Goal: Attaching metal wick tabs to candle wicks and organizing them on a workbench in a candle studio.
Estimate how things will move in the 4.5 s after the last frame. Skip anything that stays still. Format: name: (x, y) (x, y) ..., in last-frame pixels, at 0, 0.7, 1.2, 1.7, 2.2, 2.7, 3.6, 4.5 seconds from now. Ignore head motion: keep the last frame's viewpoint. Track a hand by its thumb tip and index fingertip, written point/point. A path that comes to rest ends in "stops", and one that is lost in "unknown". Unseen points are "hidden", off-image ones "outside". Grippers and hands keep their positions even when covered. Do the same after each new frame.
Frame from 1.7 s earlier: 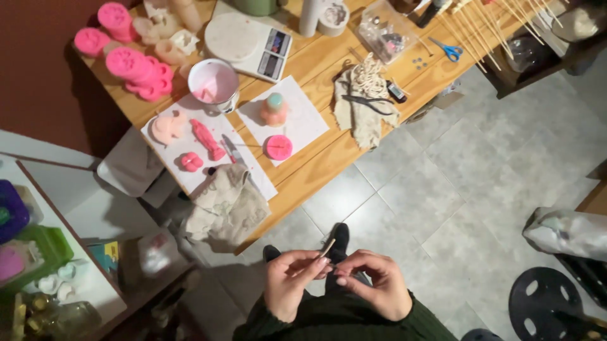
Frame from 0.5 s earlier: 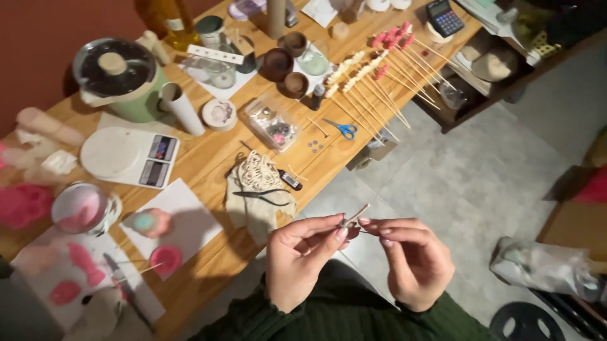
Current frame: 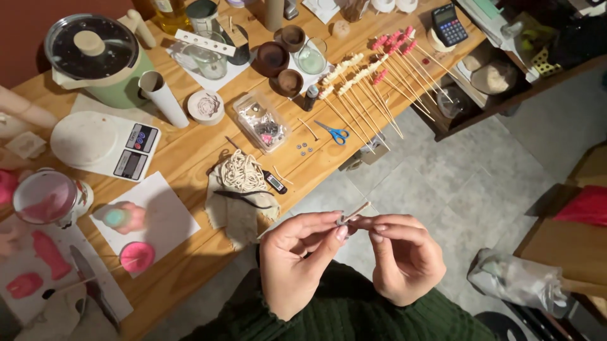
short candle wick with metal tab: (355, 213) (362, 204) (359, 209) (343, 206) (347, 202) (344, 201) (333, 194) (354, 196)
left hand: (342, 239)/(340, 220) (348, 232)/(344, 214) (345, 231)/(343, 215) (339, 226)/(334, 210) (339, 227)/(334, 210) (333, 222)/(328, 207) (326, 217)/(321, 204) (343, 220)/(339, 204)
right hand: (374, 233)/(379, 233) (373, 224)/(380, 224) (359, 222)/(366, 223) (360, 220)/(364, 220) (359, 218)/(362, 218) (357, 214)/(359, 213) (363, 208)/(367, 199) (366, 211)/(371, 210)

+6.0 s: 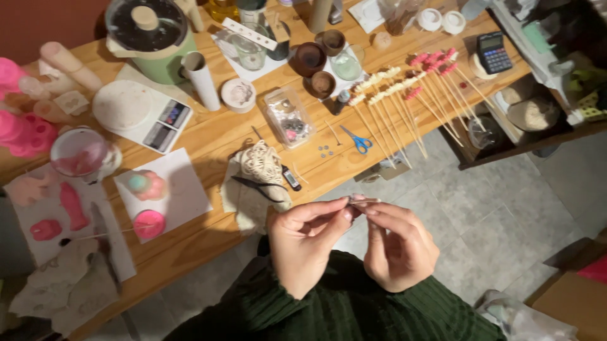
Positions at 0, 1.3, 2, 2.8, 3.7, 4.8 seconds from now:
short candle wick with metal tab: (363, 201) (359, 193) (367, 199) (359, 197) (362, 193) (349, 198)
right hand: (365, 217)/(371, 216) (379, 214)/(381, 212) (372, 215)/(376, 215) (373, 215)/(378, 216) (365, 206)/(369, 207) (367, 214)/(373, 213)

